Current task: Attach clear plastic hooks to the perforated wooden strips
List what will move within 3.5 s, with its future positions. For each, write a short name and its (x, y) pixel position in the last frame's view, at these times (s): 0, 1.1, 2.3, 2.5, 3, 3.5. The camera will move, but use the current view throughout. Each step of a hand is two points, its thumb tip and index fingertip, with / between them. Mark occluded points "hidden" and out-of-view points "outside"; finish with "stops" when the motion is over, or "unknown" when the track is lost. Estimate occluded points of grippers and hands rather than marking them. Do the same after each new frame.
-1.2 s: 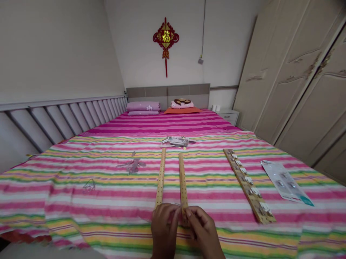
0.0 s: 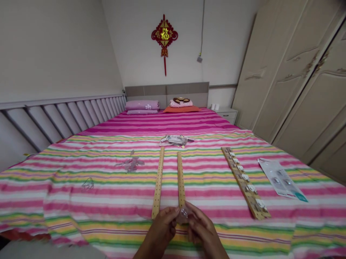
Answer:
clear plastic adhesive hook: (183, 214) (189, 219) (190, 239) (187, 226) (183, 216) (183, 215)
left hand: (180, 207)/(179, 214) (182, 213)/(184, 223) (187, 227)/(185, 226) (183, 213)/(182, 212) (182, 211)/(180, 211) (181, 205)/(179, 210)
right hand: (189, 217)/(184, 203) (196, 218)/(196, 226) (191, 235)/(192, 238) (192, 225)/(192, 230) (187, 214)/(189, 213) (186, 213)/(189, 214)

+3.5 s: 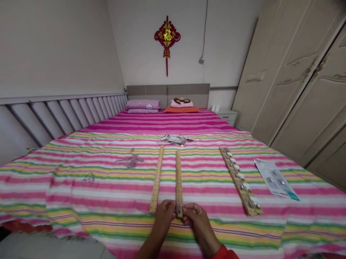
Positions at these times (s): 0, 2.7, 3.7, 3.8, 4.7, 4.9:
clear plastic adhesive hook: hidden (127, 172) (180, 194) (180, 195) (180, 198) (183, 198)
left hand: (178, 200)/(176, 205) (131, 170)/(130, 172) (180, 198)/(181, 199) (179, 197)/(181, 201) (175, 195)/(175, 198) (174, 194)/(176, 196)

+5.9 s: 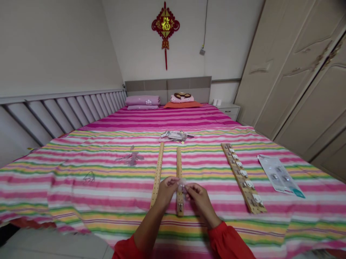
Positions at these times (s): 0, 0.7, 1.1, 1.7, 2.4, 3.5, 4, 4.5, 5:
clear plastic adhesive hook: hidden hidden hidden hidden hidden (143, 165) (161, 175) (174, 184) (180, 186)
left hand: (181, 182)/(179, 180) (178, 183)/(178, 182) (178, 183)/(178, 182) (175, 186)/(176, 183) (144, 163)/(145, 164) (143, 168)/(143, 166) (160, 180)/(160, 178) (172, 185)/(173, 182) (179, 188)/(178, 186)

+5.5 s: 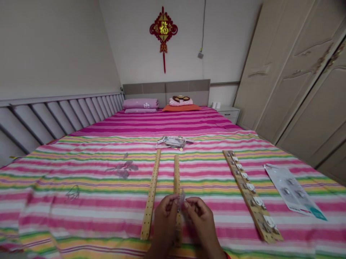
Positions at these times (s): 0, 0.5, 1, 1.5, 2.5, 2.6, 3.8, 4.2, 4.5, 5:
clear plastic adhesive hook: (181, 201) (182, 187) (178, 184) (177, 186) (177, 183) (178, 183) (179, 187) (177, 186) (177, 187) (177, 189)
left hand: (180, 201)/(179, 196) (177, 187)/(178, 183) (178, 181)/(175, 179) (177, 185)/(175, 184) (173, 183)/(178, 177) (173, 185)/(179, 178) (179, 182)/(177, 181) (176, 184)/(174, 183) stops
right hand: (185, 202)/(186, 203) (185, 185)/(186, 191) (181, 180)/(183, 185) (180, 183)/(182, 187) (181, 187)/(184, 176) (178, 190)/(181, 175) (183, 187)/(184, 189) (179, 188)/(182, 187) stops

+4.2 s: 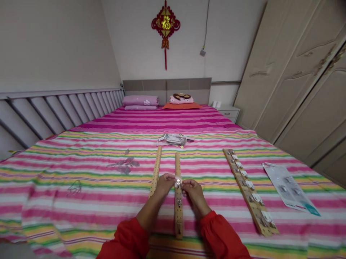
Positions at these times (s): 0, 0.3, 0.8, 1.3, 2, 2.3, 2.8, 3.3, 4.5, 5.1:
clear plastic adhesive hook: hidden hidden hidden hidden (109, 164) (111, 164) (114, 170) (156, 194) (179, 201) (181, 179)
right hand: (181, 184)/(183, 184) (182, 184)/(183, 185) (181, 184)/(183, 186) (181, 184)/(185, 187) (185, 182)/(185, 189) (185, 183)/(185, 189) (185, 183)/(186, 189) (183, 187)/(183, 188) (180, 197)/(183, 203) (183, 175)/(186, 179)

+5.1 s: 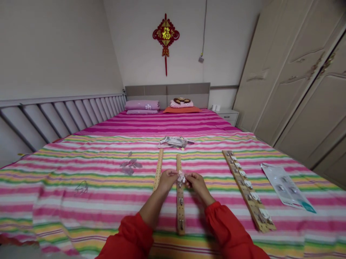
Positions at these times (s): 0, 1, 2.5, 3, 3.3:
left hand: (181, 175)/(178, 173) (179, 172)/(177, 172) (171, 173)/(170, 168) unknown
right hand: (184, 174)/(187, 178) (182, 171)/(185, 174) (185, 171)/(185, 168) (185, 171)/(184, 171) unknown

